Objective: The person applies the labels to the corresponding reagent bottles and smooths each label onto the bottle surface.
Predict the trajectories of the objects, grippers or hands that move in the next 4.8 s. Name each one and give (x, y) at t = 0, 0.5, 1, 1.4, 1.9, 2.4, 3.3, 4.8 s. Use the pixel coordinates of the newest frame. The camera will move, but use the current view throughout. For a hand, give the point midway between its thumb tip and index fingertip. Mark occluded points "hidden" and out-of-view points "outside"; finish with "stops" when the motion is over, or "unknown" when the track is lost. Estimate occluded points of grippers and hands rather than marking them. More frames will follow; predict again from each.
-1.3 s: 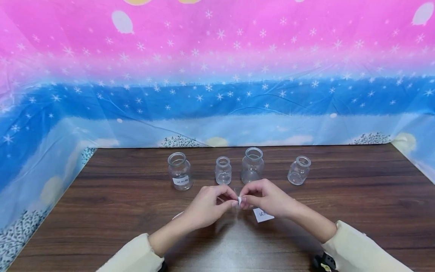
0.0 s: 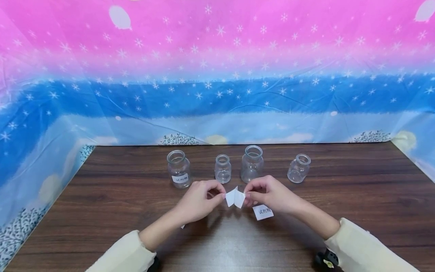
white printed adhesive label: (231, 197) (216, 194) (220, 196) (228, 194) (227, 198) (230, 198) (232, 197) (227, 182)
white label backing paper: (239, 199) (236, 208) (233, 211) stops
left hand: (221, 193) (205, 190) (209, 192) (216, 191) (221, 193) (222, 194) (220, 192) (215, 180)
right hand: (240, 195) (239, 201) (238, 198) (230, 196) (227, 196) (228, 197) (233, 195) (229, 181)

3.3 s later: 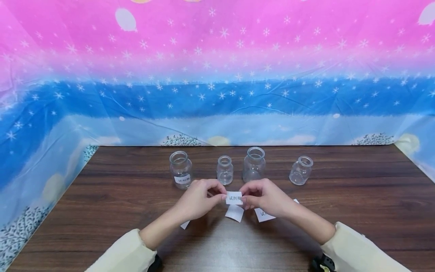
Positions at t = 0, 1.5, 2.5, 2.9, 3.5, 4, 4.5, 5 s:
white printed adhesive label: (235, 198) (229, 183) (226, 180) stops
left hand: (222, 193) (217, 181) (213, 177) (214, 177) (214, 177) (213, 177) (213, 175) (215, 169)
right hand: (235, 196) (231, 182) (228, 179) (228, 179) (227, 174) stops

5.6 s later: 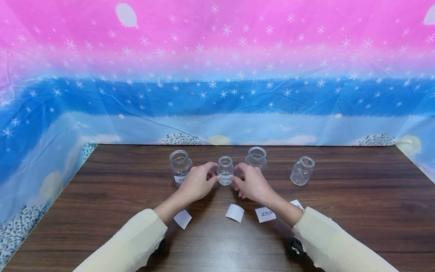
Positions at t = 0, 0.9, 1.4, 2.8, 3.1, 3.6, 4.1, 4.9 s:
left hand: (216, 170) (216, 171) (215, 171) (210, 179) (212, 175) (216, 171) stops
right hand: (226, 173) (227, 175) (227, 173) (251, 189) (256, 188) (230, 178) (226, 174) (227, 173)

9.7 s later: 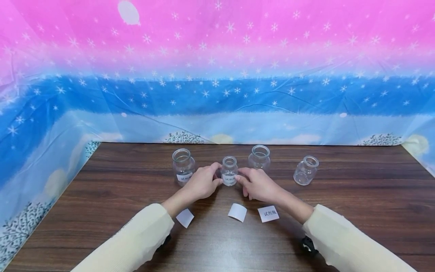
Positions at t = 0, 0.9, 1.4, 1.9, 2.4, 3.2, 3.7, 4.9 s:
left hand: (219, 172) (248, 203) (258, 209) (257, 207) (257, 207) (257, 208) (256, 209) (254, 203)
right hand: (230, 173) (266, 204) (265, 207) (265, 208) (267, 209) (268, 208) (267, 208) (270, 203)

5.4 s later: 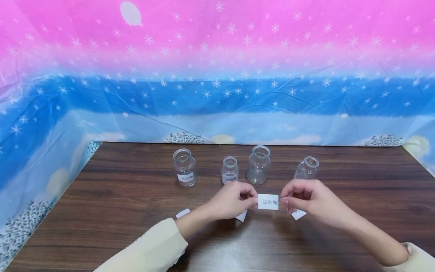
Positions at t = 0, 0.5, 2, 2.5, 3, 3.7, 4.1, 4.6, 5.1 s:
white printed adhesive label: (268, 202) (266, 207) (271, 211) (271, 212) (271, 212) (289, 210) (290, 202) (272, 197) (266, 196)
left hand: (251, 199) (257, 205) (260, 207) (262, 208) (262, 209) (249, 202) (248, 199) (261, 195) (257, 195)
right hand: (274, 199) (263, 206) (265, 208) (265, 210) (265, 210) (290, 207) (291, 201) (271, 198) (264, 196)

